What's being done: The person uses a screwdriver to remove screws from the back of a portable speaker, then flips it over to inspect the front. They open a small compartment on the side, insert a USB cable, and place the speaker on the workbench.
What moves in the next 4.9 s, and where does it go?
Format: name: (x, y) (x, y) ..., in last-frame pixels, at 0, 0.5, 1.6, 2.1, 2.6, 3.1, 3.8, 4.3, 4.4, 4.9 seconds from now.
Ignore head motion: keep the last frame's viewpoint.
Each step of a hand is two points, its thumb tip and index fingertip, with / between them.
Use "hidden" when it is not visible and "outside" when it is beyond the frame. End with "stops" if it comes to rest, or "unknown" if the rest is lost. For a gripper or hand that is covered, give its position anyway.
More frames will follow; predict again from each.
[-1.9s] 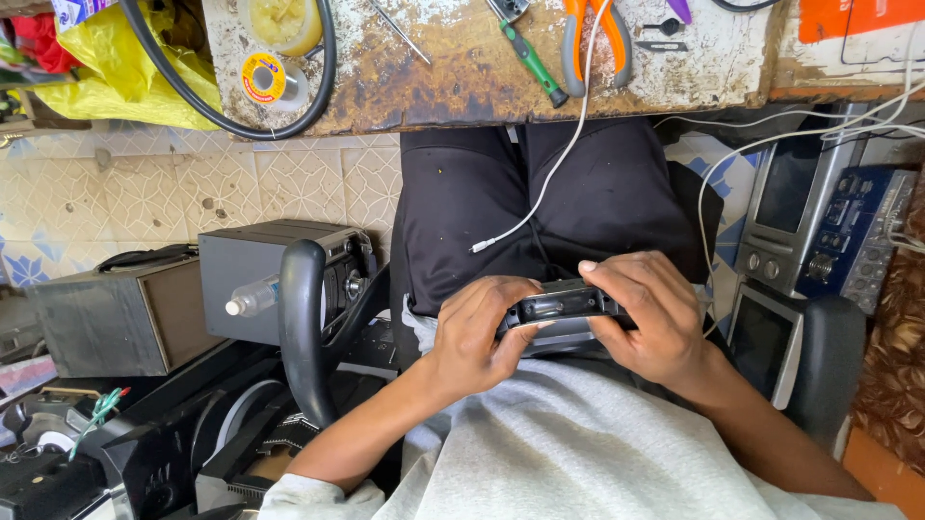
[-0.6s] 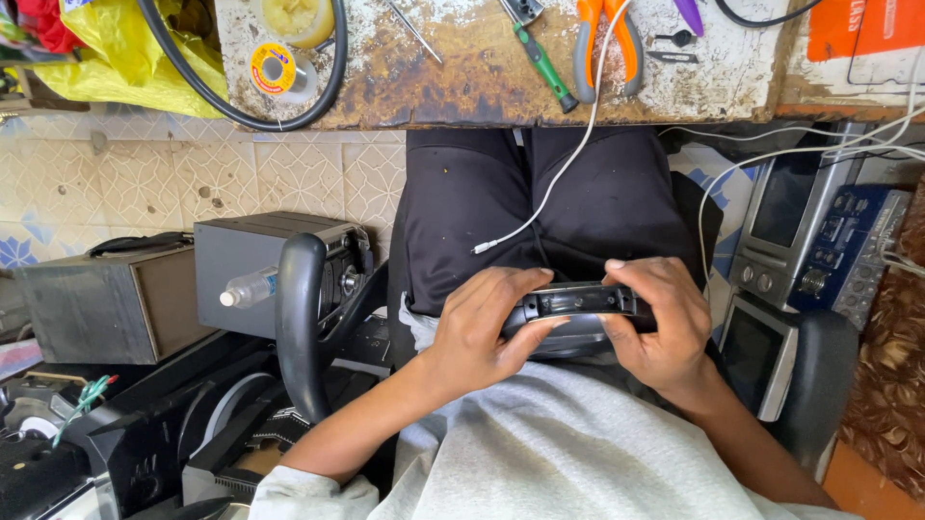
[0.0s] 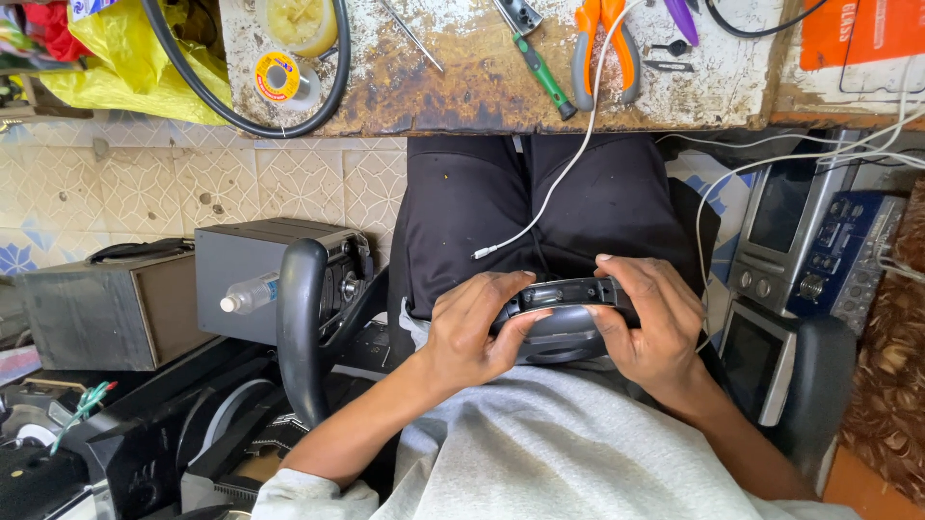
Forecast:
round black portable speaker: (564, 318) (549, 304) (534, 208) (547, 207) (551, 192) (560, 232) (524, 278) (501, 266) (502, 264) (486, 274)
curved tan handle cover: (516, 14) (516, 14) (516, 14) (516, 14) (516, 14) (516, 14) (516, 14) (516, 14) (516, 14) outside
left hand: (544, 309)/(535, 279) (520, 295)/(493, 278) (495, 255)/(473, 211) (494, 256)/(470, 208) (528, 287)/(444, 190) (440, 263)/(441, 172) (479, 211)/(486, 187) (479, 208)/(491, 209) (473, 215)/(492, 216) (466, 253)/(483, 230)
right hand: (590, 303)/(599, 256) (582, 304)/(598, 251) (570, 262)/(595, 193) (581, 252)/(595, 198) (591, 248)/(582, 207) (571, 299)/(601, 218) (589, 288)/(585, 231) (602, 252)/(593, 203) (602, 203)/(603, 162) (489, 9)/outside

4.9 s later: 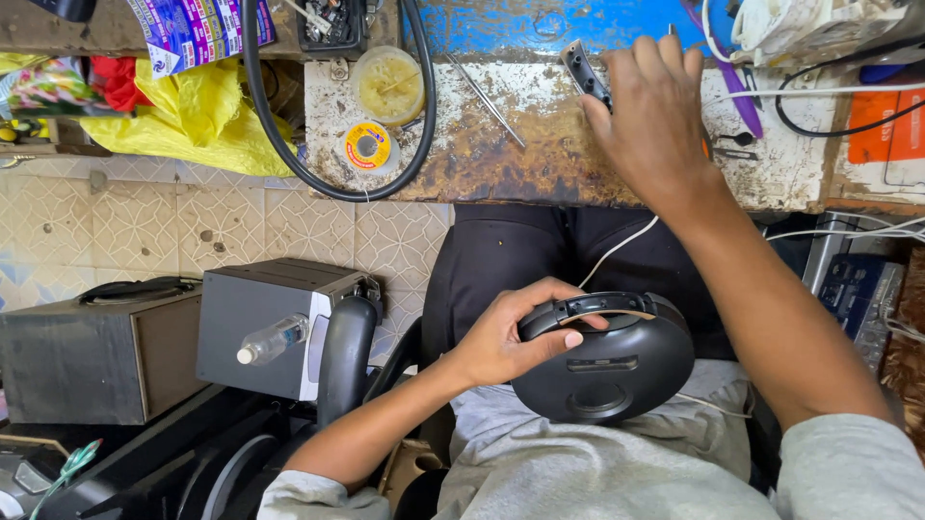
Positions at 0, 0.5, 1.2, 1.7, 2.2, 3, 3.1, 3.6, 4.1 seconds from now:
round black portable speaker: (601, 357) (599, 358) (594, 376) stops
curved tan handle cover: (587, 78) (612, 195) (615, 314) (608, 324) (609, 328) (592, 323) (591, 324) (597, 317) (594, 315)
left hand: (581, 335)/(592, 311) (580, 349)/(594, 318) (582, 363)/(599, 321) (581, 363)/(599, 336) (583, 361)/(603, 330) (580, 342)/(580, 308) (579, 342)/(578, 309) (579, 336)/(578, 301) (573, 329)/(585, 296)
right hand: (580, 97)/(608, 66) (623, 205)/(635, 186) (638, 318)/(589, 298) (641, 315)/(595, 317) (636, 345)/(601, 327) (606, 340)/(582, 326) (604, 342)/(581, 326) (611, 326)/(606, 302) (597, 325)/(594, 301)

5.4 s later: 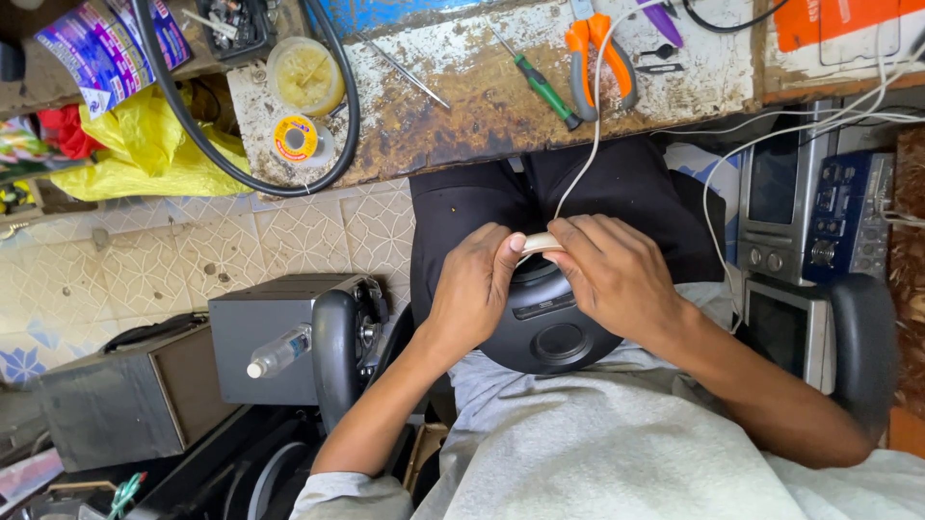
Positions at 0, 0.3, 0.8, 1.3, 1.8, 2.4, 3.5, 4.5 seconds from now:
round black portable speaker: (549, 308) (558, 302) (560, 300) (562, 288) (529, 274) (527, 279) (514, 278) (513, 282)
curved tan handle cover: (539, 241) (544, 237) (544, 234) (542, 218) (477, 212) (480, 221) (486, 219) (492, 222)
white USB cable: (705, 199) (705, 199) (705, 199) (710, 200) (714, 201) (710, 210) (672, 242) (646, 227)
left hand: (519, 237)/(514, 267) (537, 255)/(519, 262) (529, 259)/(504, 268) (533, 246)/(526, 235) (480, 221)/(483, 211) (485, 221)/(501, 226) (484, 238)/(512, 232) (479, 245)/(519, 233)
right hand: (551, 252)/(547, 226) (566, 246)/(562, 220) (581, 240)/(588, 235) (629, 223)/(605, 202) (612, 311)/(620, 304) (650, 291)/(646, 269) (539, 297)/(536, 289) (526, 304)/(525, 291)

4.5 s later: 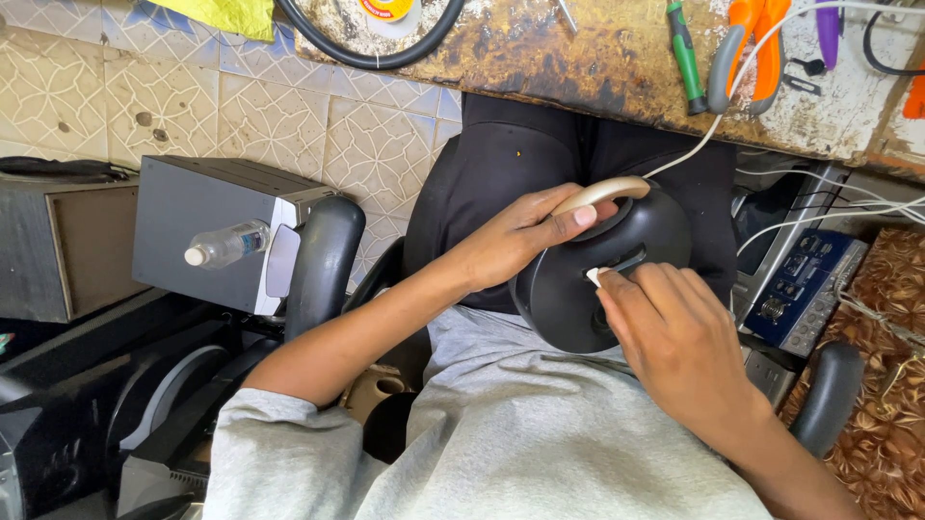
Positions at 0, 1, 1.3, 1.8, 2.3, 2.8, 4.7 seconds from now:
round black portable speaker: (600, 266) (625, 274) (628, 280) (653, 249) (680, 203) (676, 197) hidden
curved tan handle cover: (601, 191) (620, 196) (624, 203) (678, 138) (747, 80) (747, 74) hidden
white USB cable: (740, 251) (799, 283) stops
left hand: (588, 213)/(616, 213) (593, 218)/(567, 229) (593, 224)/(574, 237) (576, 209)/(602, 164) (614, 270)/(614, 185) (599, 238)/(591, 190) (571, 292)/(572, 264)
right hand: (601, 293)/(607, 280) (728, 314)/(728, 290) (682, 295)/(715, 210) (712, 267)/(723, 219) (693, 296)/(731, 212) (702, 274)/(726, 204) unknown

